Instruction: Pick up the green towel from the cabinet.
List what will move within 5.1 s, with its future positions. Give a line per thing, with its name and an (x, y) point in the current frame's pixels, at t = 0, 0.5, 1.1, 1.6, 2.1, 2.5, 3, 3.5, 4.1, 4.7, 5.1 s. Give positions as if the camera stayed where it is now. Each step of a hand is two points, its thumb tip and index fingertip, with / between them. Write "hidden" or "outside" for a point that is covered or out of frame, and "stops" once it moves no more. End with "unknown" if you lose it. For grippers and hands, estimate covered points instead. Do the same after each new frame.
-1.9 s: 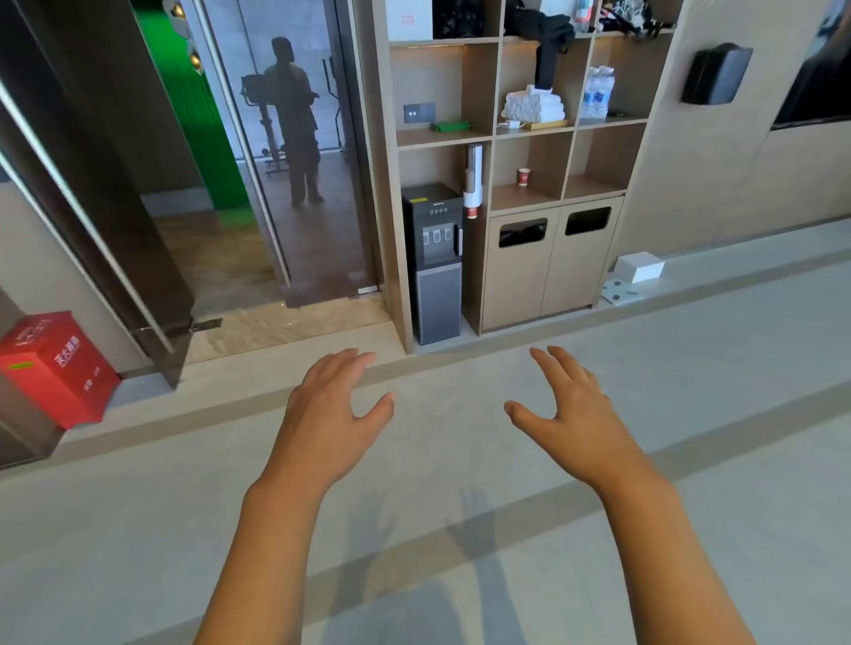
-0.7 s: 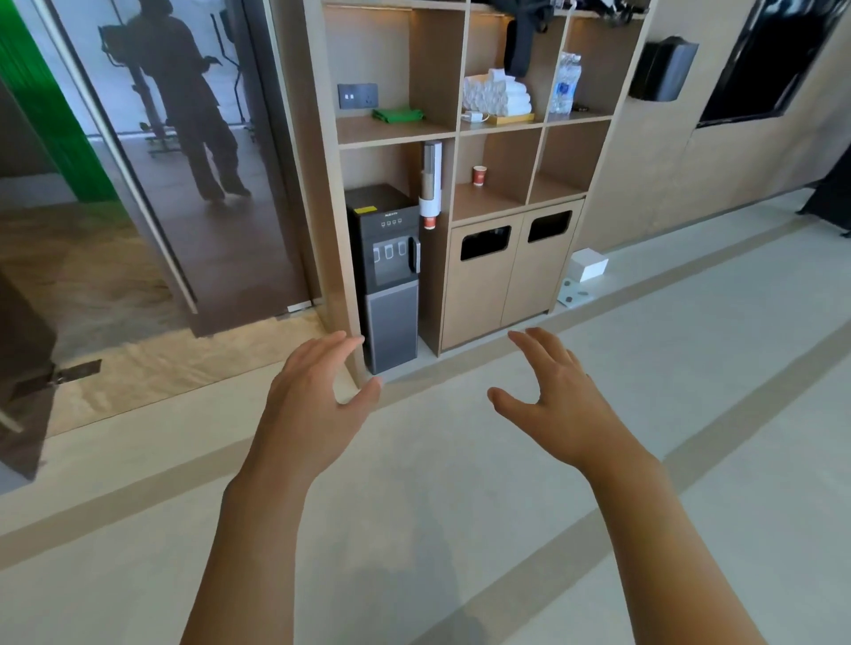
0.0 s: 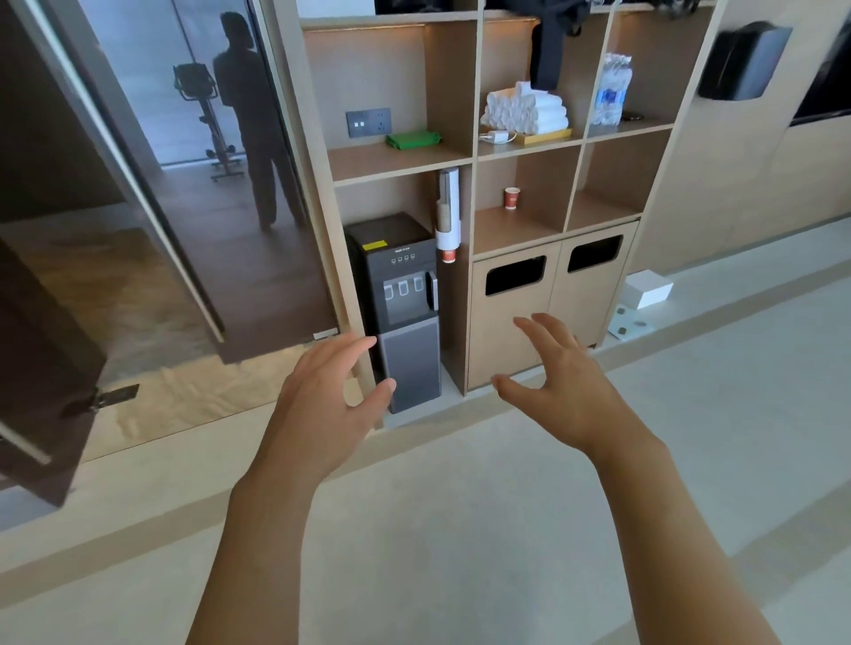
left hand: (386, 378)/(375, 335) (434, 303)/(416, 268) (399, 231)/(386, 208) (383, 213)/(369, 195) (414, 181)/(397, 165) (431, 167)/(415, 154) (426, 151)/(412, 136) (405, 121)/(396, 104) (400, 114)/(396, 101) (408, 140)/(403, 128) (406, 142)/(403, 134)
right hand: (493, 372)/(516, 313) (513, 307)/(530, 265) (459, 242)/(476, 214) (425, 222)/(442, 202) (445, 182)/(453, 165) (460, 165)/(464, 151) (452, 148)/(453, 140) (420, 127)/(423, 114) (406, 130)/(409, 120) (412, 145)/(414, 137) (412, 146)/(413, 140)

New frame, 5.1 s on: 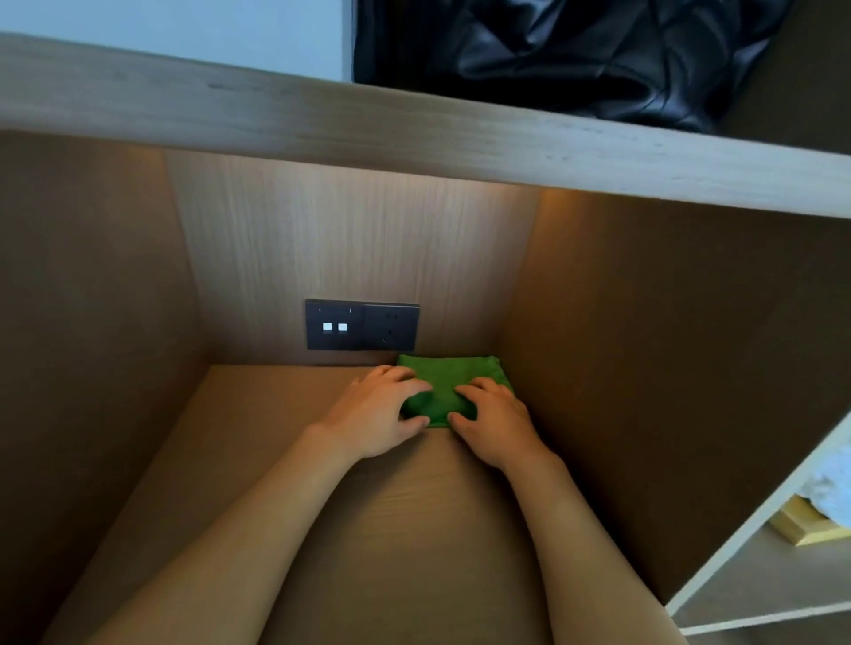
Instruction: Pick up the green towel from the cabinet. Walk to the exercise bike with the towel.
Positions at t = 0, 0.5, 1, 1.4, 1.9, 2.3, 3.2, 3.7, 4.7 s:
green towel: (448, 388) (448, 405) (446, 436) (448, 500) (463, 576) outside hidden hidden hidden
left hand: (432, 416)/(434, 380) (429, 440)/(433, 407) (424, 486)/(428, 445) (433, 572)/(431, 524) outside outside unknown
right hand: (449, 412)/(458, 384) (449, 438)/(457, 406) (453, 474)/(455, 434) (469, 553)/(460, 502) (504, 639)/(482, 586) outside unknown

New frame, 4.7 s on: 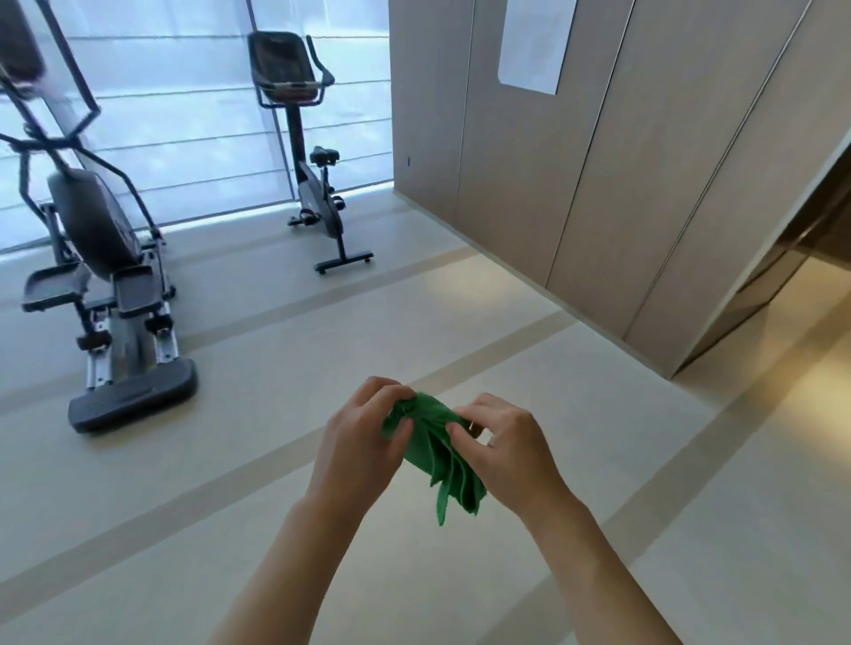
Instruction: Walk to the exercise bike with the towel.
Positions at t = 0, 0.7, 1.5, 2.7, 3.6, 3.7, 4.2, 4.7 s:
green towel: (437, 450) (435, 365) (324, 252) (355, 185) (313, 152) (310, 150) (313, 143) (329, 126)
left hand: (405, 420)/(410, 398) (408, 342)/(410, 332) (319, 238)/(317, 233) (339, 188)/(336, 186) (290, 159)/(299, 150) (293, 156)/(298, 148) (300, 139)/(302, 138) (319, 118)/(319, 119)
right hand: (453, 421)/(443, 424) (442, 329)/(433, 333) (333, 234)/(326, 226) (366, 168)/(356, 164) (330, 147)/(322, 140) (327, 144)/(319, 137) (330, 138)/(322, 132) (341, 124)/(338, 121)

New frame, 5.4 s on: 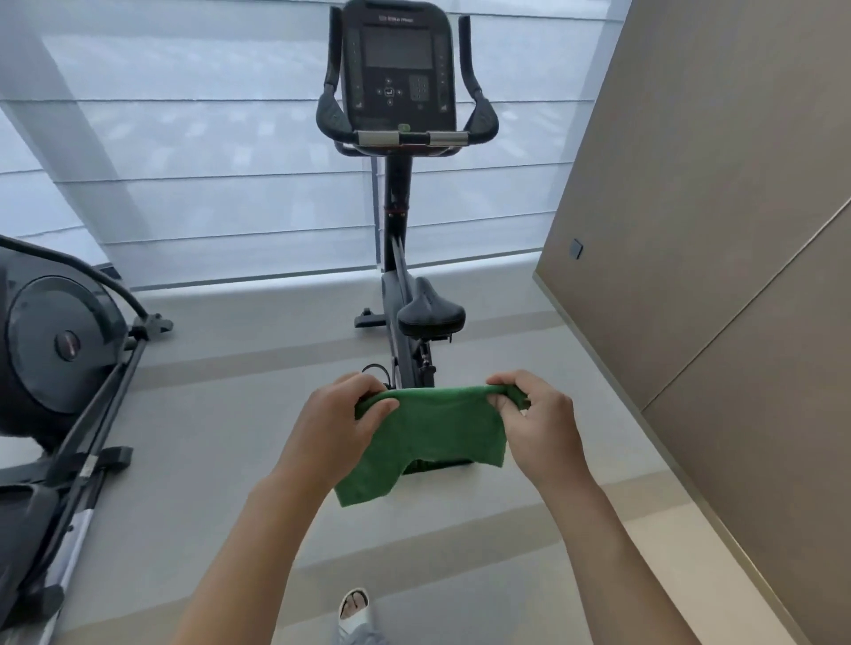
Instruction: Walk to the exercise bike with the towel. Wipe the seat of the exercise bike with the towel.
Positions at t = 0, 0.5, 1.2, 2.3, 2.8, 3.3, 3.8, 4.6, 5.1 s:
green towel: (432, 428) (398, 314) (434, 262) (421, 288) (421, 294) (418, 298) (426, 307) (416, 286) (425, 298)
left hand: (390, 401)/(386, 405) (348, 313)/(353, 310) (388, 256)/(396, 253) (391, 279)/(398, 280) (385, 297)/(393, 300) (396, 308)/(403, 308) (388, 310)/(398, 312) (382, 300)/(393, 302) (396, 301)/(411, 295)
right hand: (498, 396)/(487, 383) (465, 290)/(451, 280) (484, 251)/(471, 243) (439, 286)/(436, 279) (411, 307)/(417, 288) (412, 295)/(411, 281) (429, 310)/(425, 297) (418, 290)/(421, 278) (438, 313)/(436, 303)

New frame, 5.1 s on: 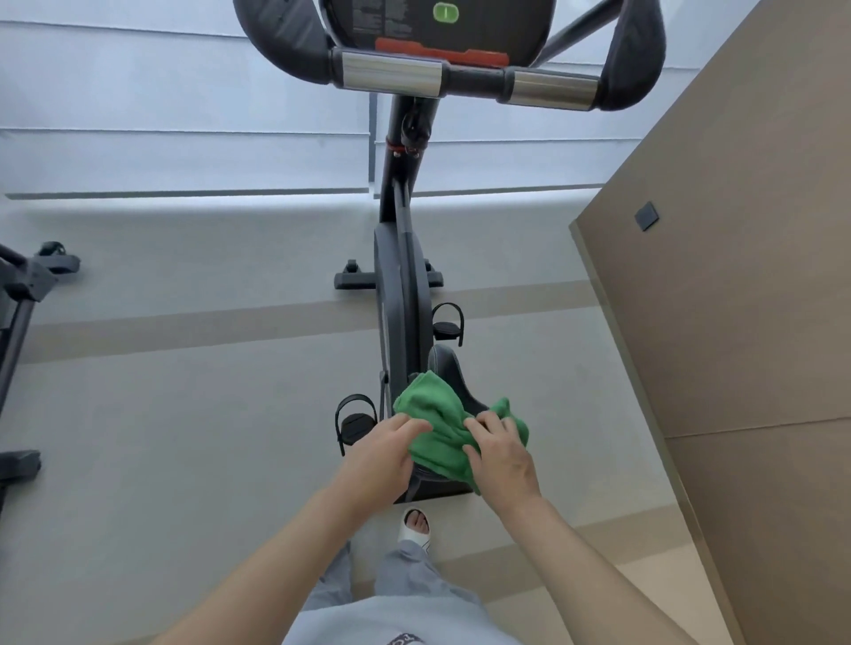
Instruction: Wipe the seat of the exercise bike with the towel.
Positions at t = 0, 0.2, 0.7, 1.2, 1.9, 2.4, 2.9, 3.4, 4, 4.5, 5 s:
green towel: (449, 427) (454, 442) (434, 396) (447, 423) (446, 434) (452, 406) (460, 429) (452, 390) (464, 424) (451, 384) (468, 418)
left hand: (400, 450)/(426, 429) (400, 440)/(430, 415) (387, 434)/(411, 407) (395, 482)/(399, 431) (375, 470)/(381, 425) (380, 468)/(395, 436) (385, 466)/(400, 437) (377, 457)/(391, 433) (400, 454)/(416, 428) (382, 474)/(405, 433) (382, 475)/(407, 432)
right hand: (468, 449)/(466, 424) (487, 459)/(477, 438) (436, 386)/(436, 350) (469, 452)/(465, 430) (453, 471)/(420, 429) (466, 413)/(445, 382) (449, 463)/(459, 426) (438, 388)/(444, 355) (461, 449)/(461, 416) (450, 387)/(454, 359) (470, 432)/(470, 405)

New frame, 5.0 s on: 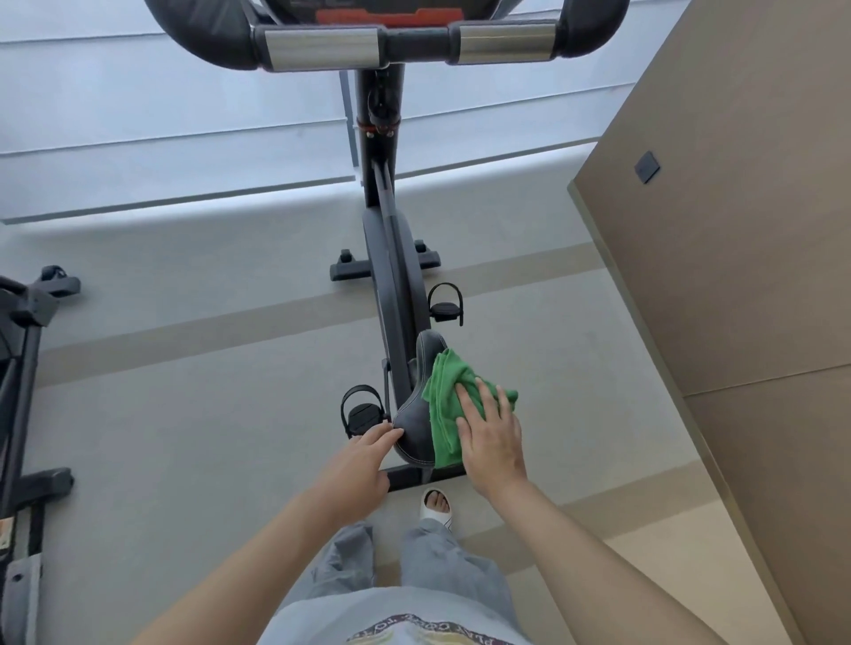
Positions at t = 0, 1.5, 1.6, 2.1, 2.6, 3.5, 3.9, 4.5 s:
green towel: (461, 403) (411, 356) (411, 356) (446, 423) (428, 361) (456, 401) (454, 379) (434, 371)
left hand: (376, 469)/(399, 424) (340, 486)/(347, 443) (341, 489)/(353, 446) (365, 466)/(382, 422) (340, 493)/(350, 450) (363, 486)/(381, 437) (372, 497)/(389, 448) (402, 424)/(407, 377)
right hand: (463, 417)/(463, 389) (410, 360)/(407, 352) (412, 363)/(407, 353) (421, 454)/(413, 416) (414, 364)/(409, 343) (436, 400)/(444, 372) (445, 392)/(455, 361) (454, 401)/(438, 371)

